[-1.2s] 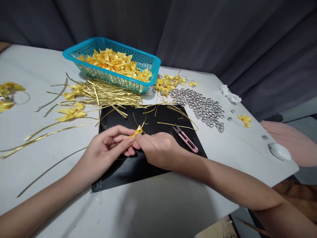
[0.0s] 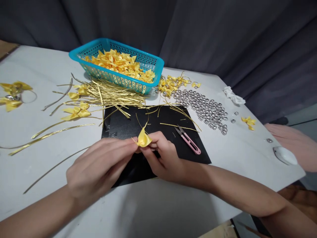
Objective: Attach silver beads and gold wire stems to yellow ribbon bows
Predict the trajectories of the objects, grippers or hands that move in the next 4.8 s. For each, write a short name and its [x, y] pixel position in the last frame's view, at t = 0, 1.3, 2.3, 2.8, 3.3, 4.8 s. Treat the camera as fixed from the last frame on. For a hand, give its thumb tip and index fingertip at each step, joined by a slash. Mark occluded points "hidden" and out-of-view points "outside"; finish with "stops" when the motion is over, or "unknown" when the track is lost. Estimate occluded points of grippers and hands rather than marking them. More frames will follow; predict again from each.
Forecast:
yellow ribbon bow with silver bead: [144, 139] [143, 143] [150, 147] [149, 144] [150, 145] [141, 137]
left hand: [129, 153]/[139, 150] [136, 153]/[144, 153] unknown
right hand: [141, 148]/[140, 147] [144, 134]/[146, 144] [152, 121]/[153, 130] [185, 93]/[183, 106] [187, 100]/[194, 103] [132, 149]/[145, 146]

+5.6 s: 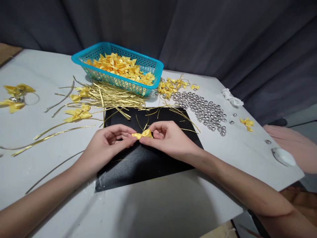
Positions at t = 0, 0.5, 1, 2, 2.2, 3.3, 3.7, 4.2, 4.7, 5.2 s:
yellow ribbon bow with silver bead: [142, 135] [142, 138] [143, 137] [139, 136] [141, 133] [139, 129] [140, 131] [134, 141] stops
left hand: [140, 138]/[136, 136] [138, 136]/[136, 138] [140, 139]/[138, 133] [141, 139]/[139, 134] [140, 138]/[138, 139] [136, 133]/[133, 134] [138, 136]/[135, 136] [134, 137]/[133, 134] [137, 147]/[139, 137] [137, 148]/[139, 136]
right hand: [135, 143]/[148, 141] [134, 148]/[148, 145] [135, 145]/[149, 142] [137, 136]/[144, 137] [139, 134]/[146, 134] [145, 141]/[147, 134] [141, 149]/[146, 141] [142, 146]/[138, 141] [151, 147]/[171, 149] [149, 150]/[157, 148]

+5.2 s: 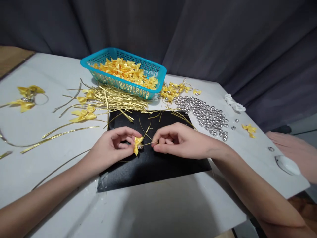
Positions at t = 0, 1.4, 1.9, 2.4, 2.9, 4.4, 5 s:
gold wire strip: hidden hidden [137, 151] [137, 155] [143, 152] [147, 153] [147, 156]
left hand: [139, 150]/[141, 139] [137, 135]/[139, 141] [136, 130]/[149, 131] [136, 134]/[147, 130] [133, 129]/[149, 139] [139, 142]/[130, 158] [143, 151]/[123, 171]
right hand: [151, 153]/[158, 151] [147, 99]/[145, 101] [145, 164]/[138, 167] [147, 178]/[143, 186] [154, 157]/[150, 160] [161, 140]/[153, 151] [155, 148]/[161, 161]

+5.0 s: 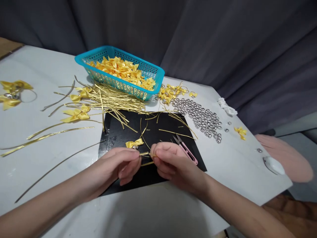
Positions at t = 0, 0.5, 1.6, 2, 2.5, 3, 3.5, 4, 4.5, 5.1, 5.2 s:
yellow ribbon bow with silver bead: [134, 143] [134, 143] [134, 143] [134, 143] [134, 143] [134, 143] [134, 143] [134, 143] [134, 144] [142, 157] [142, 157]
gold wire strip: [145, 159] [142, 167] [142, 165] [142, 163] [144, 163] [144, 162] [147, 165] [145, 166] [147, 160] [145, 160] [146, 169]
long curved gold wire: [56, 165] [56, 165] [56, 165] [56, 165] [56, 165] [56, 165] [56, 165] [56, 165] [56, 165] [84, 163] [83, 164]
left hand: [141, 153]/[120, 174] [137, 167]/[126, 185] [137, 166]/[122, 181] [139, 166]/[123, 181] [143, 162]/[138, 182] [143, 160]/[141, 182] [144, 160]/[136, 182] [146, 164]/[136, 187] [130, 144]/[131, 141] [144, 154]/[142, 156] [145, 154]/[143, 155]
right hand: [154, 151]/[159, 164] [142, 167]/[150, 171] [143, 164]/[149, 167] [143, 164]/[149, 167] [142, 163]/[148, 166] [141, 163]/[150, 165] [145, 156]/[146, 164] [142, 169]/[148, 168] [152, 160]/[157, 167] [147, 159]/[147, 166] [147, 155]/[147, 163]

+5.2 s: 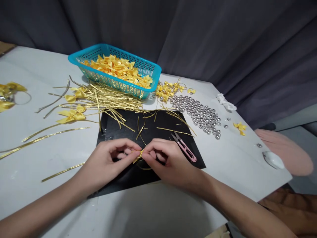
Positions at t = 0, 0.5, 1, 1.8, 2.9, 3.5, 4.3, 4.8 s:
yellow ribbon bow with silver bead: [139, 156] [140, 155] [140, 157] [139, 159] [139, 160] [137, 159] [136, 159] [134, 141]
gold wire strip: [143, 167] [143, 168] [141, 168] [139, 168] [139, 171] [140, 171] [139, 170] [133, 155]
long curved gold wire: [80, 165] [79, 164] [81, 163] [79, 162] [78, 168] [73, 172] [80, 167] [142, 148]
left hand: [142, 153]/[141, 154] [140, 155]/[139, 156] [143, 157]/[140, 159] [141, 164]/[140, 162] [143, 165]/[140, 163] [142, 165]/[138, 162] [142, 161]/[130, 170] [132, 142]/[124, 154]
right hand: [144, 154]/[145, 162] [146, 152]/[146, 159] [145, 154]/[146, 161] [146, 160]/[146, 168] [147, 163]/[150, 169] [143, 159]/[145, 165] [140, 161]/[145, 160] [144, 156]/[148, 164]

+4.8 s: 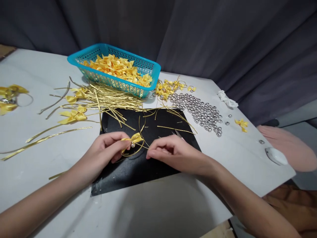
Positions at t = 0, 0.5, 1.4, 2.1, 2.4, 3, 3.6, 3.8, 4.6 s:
yellow ribbon bow with silver bead: [134, 139] [129, 132] [133, 140] [131, 135] [130, 133] [127, 131] [131, 135] stops
gold wire strip: [134, 153] [130, 146] [134, 154] [130, 149] [130, 147] [128, 143] [130, 149] stops
long curved gold wire: [143, 146] [144, 142] [151, 135] [137, 148] [137, 155] [143, 144] [140, 146] [137, 142] [139, 157]
left hand: [132, 140]/[125, 153] [128, 134]/[123, 144] [131, 142]/[125, 153] [130, 137]/[126, 147] [129, 135]/[126, 145] [128, 134]/[123, 142] [130, 138]/[123, 148] [129, 138]/[123, 149] [129, 140]/[122, 151]

